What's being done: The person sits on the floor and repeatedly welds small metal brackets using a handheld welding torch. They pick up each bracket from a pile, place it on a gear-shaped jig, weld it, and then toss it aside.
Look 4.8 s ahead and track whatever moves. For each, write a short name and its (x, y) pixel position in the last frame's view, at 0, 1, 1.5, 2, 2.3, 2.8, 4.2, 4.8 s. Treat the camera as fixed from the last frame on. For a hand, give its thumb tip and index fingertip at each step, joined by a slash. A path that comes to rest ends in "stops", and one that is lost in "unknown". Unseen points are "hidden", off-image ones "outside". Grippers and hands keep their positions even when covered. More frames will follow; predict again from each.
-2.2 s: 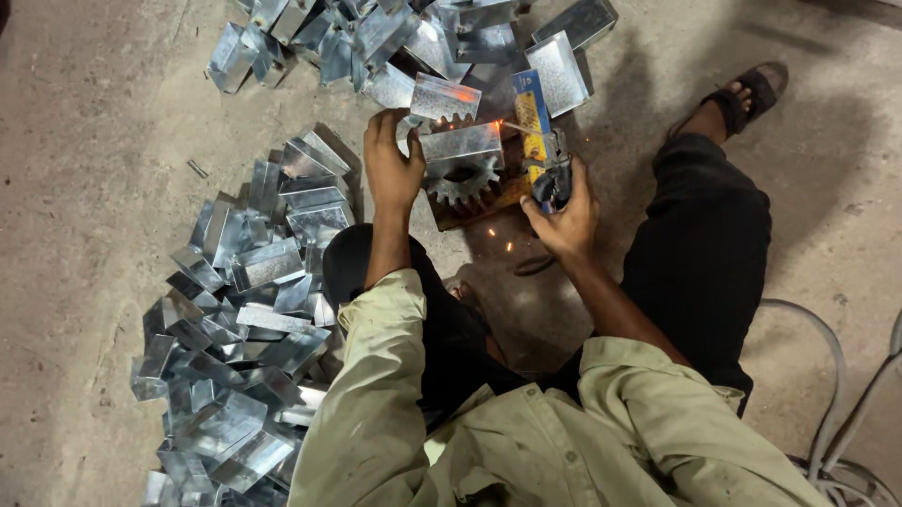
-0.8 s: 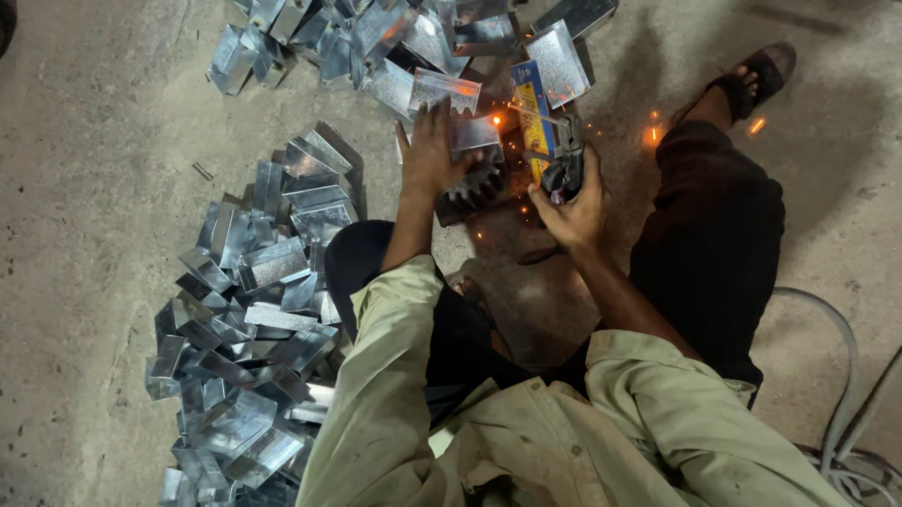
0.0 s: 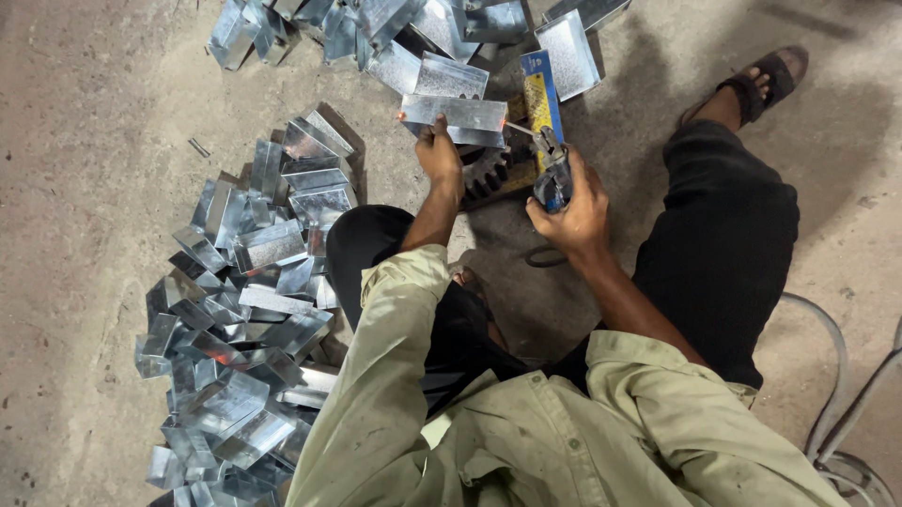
handheld welding torch (electrode holder): (551, 170) (573, 164) (580, 169) (577, 168) (569, 167) (561, 170) stops
galvanized metal bracket: (454, 120) (456, 122) (451, 138) (446, 134) (453, 140) (466, 143) stops
left hand: (438, 115)/(446, 125) (385, 118)/(396, 132) (443, 120)/(446, 118) (460, 133)/(467, 114) (463, 131)/(472, 112) (429, 103)/(429, 82) (416, 97)/(419, 81) (416, 97)/(420, 81)
right hand: (532, 198)/(570, 143) (547, 187)/(584, 139) (549, 189)/(594, 141) (547, 187)/(594, 137) (539, 191)/(583, 141) (535, 194)/(576, 144) (535, 189)/(583, 140) (532, 194)/(573, 145)

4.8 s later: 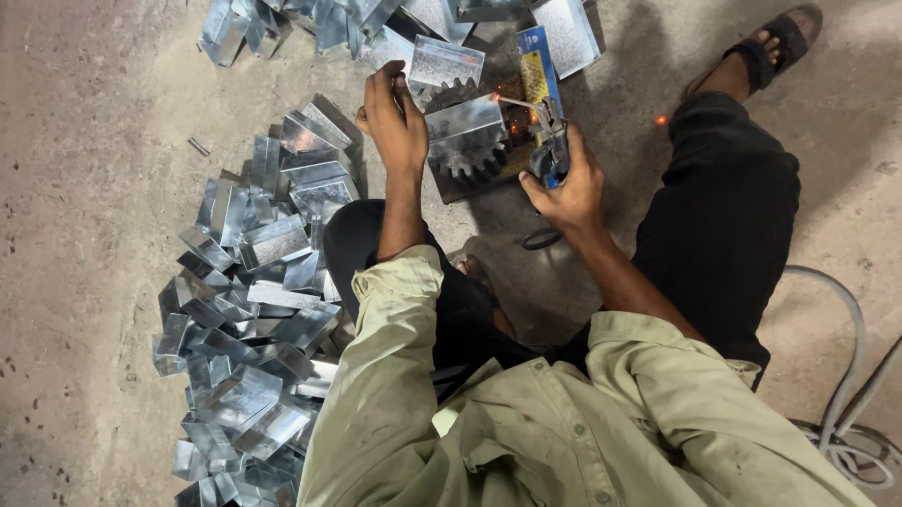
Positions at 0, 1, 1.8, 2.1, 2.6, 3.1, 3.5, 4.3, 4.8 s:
handheld welding torch (electrode holder): (551, 148) (568, 136) (555, 137) (550, 135) (548, 132) (546, 135) (548, 130) (575, 136) (572, 136)
galvanized metal bracket: (457, 127) (457, 127) (444, 91) (448, 88) (451, 92) (451, 97) (452, 98) hidden hidden
left hand: (398, 81)/(402, 64) (445, 98)/(411, 60) (441, 95)/(436, 96) (445, 93)/(449, 101) (418, 109)/(430, 111) (414, 116)/(420, 115) (416, 113)/(424, 116) unknown
right hand: (525, 173)/(564, 119) (537, 159)/(584, 106) (529, 163)/(570, 107) (525, 162)/(564, 106) (525, 160)/(564, 101) (522, 161)/(556, 103) (528, 159)/(549, 117) (544, 159)/(580, 114) (545, 157)/(576, 112)

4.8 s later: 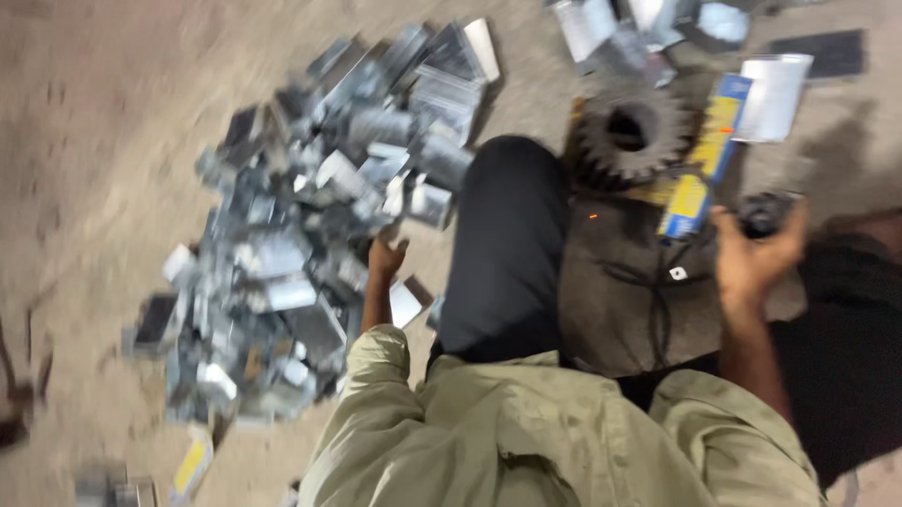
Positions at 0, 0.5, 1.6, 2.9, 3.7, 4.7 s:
galvanized metal bracket: (404, 303) (376, 294) (613, 83) (713, 110) (713, 110) (663, 94)
left hand: (412, 230)/(392, 217) (409, 305)/(399, 300) (640, 115)/(658, 50) (643, 60)/(649, 31) (636, 36)/outside (650, 87)/(640, 73)
right hand: (719, 216)/(786, 196) (720, 224)/(767, 201) (719, 220)/(788, 205) (704, 208)/(787, 187) (708, 212)/(795, 187) (712, 207)/(800, 185)

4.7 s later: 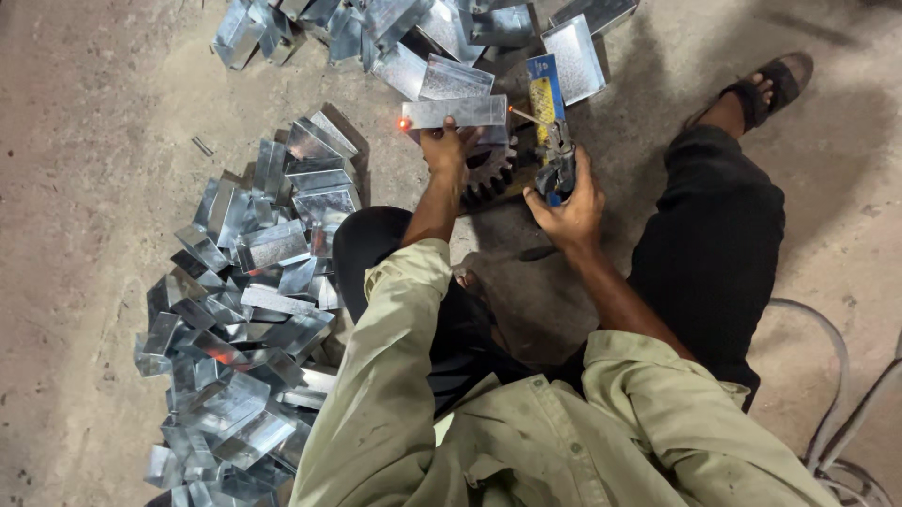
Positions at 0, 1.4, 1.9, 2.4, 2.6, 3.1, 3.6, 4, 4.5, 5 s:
galvanized metal bracket: (455, 118) (455, 117) (455, 117) (459, 137) (454, 139) (455, 127) (457, 107) (467, 130) (469, 129) (480, 129)
left hand: (449, 115)/(437, 107) (355, 108)/(365, 111) (432, 108)/(424, 118) (436, 104)/(438, 88) (466, 138)/(459, 118) (452, 127)/(475, 97) (455, 120)/(461, 92) (460, 138)/(474, 106) (464, 142)/(463, 100) (427, 118)/(415, 87)

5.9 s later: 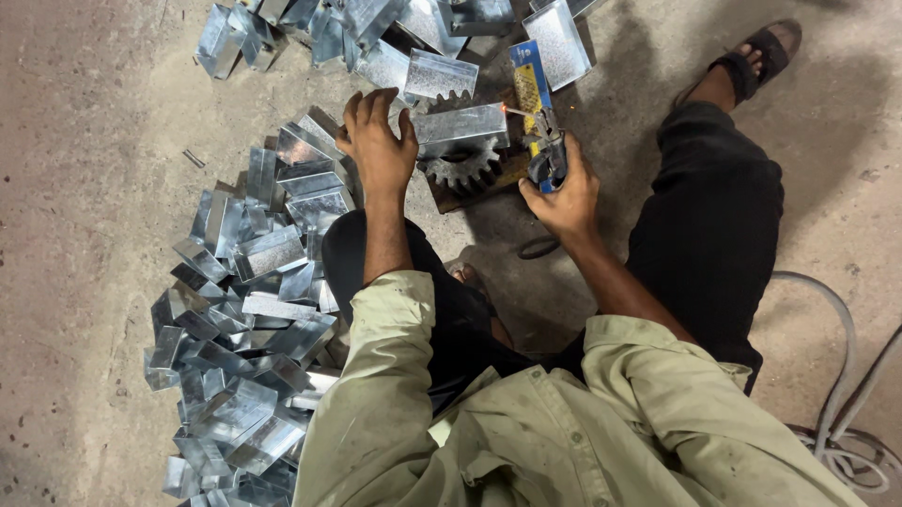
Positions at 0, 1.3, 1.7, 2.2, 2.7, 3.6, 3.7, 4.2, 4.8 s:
galvanized metal bracket: (459, 128) (459, 128) (459, 128) (459, 128) (459, 128) (433, 91) (436, 111) (442, 106) (444, 109)
left hand: (404, 116)/(393, 91) (406, 113)/(396, 91) (405, 114)/(396, 91) (409, 112)/(398, 86) (404, 107)/(385, 79) (427, 97)/(425, 93) (427, 106)/(424, 101) (436, 108)/(435, 109) (439, 109)/(441, 114)
right hand: (525, 179)/(562, 129) (526, 180)/(565, 132) (525, 181)/(564, 132) (530, 179)/(566, 126) (542, 172)/(569, 131) (530, 167)/(575, 120) (527, 169)/(570, 122) (515, 176)/(551, 124) (513, 175)/(550, 123)

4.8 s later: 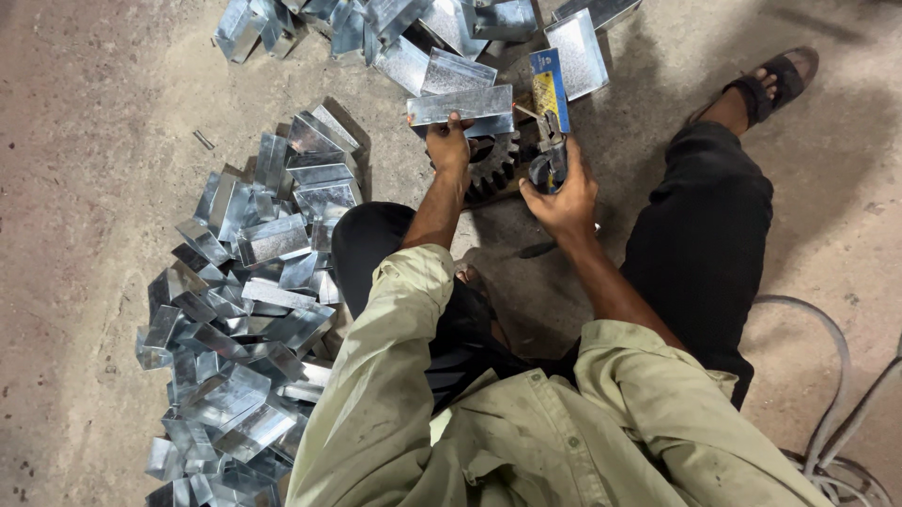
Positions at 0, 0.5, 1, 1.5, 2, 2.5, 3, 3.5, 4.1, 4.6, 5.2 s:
handheld welding torch (electrode holder): (550, 159) (554, 154) (559, 157) (567, 154) (575, 151) (594, 159) (571, 158) (623, 142) (594, 169) (591, 150) (568, 149)
galvanized metal bracket: hidden hidden hidden hidden hidden hidden hidden (205, 365) (224, 245) (457, 127) (477, 119)
left hand: (453, 111)/(455, 116) (452, 113)/(455, 119) (457, 115)/(456, 120) (454, 115)/(455, 118) (443, 98)/(439, 94) unknown
right hand: (523, 180)/(564, 133) (527, 174)/(567, 132) (528, 181)/(569, 134) (531, 174)/(567, 134) (541, 170)/(577, 134) (559, 173)/(579, 151) (562, 154)/(571, 138) (605, 151)/(617, 133) (574, 171)/(588, 148) (565, 161)/(598, 134) (543, 175)/(588, 127)

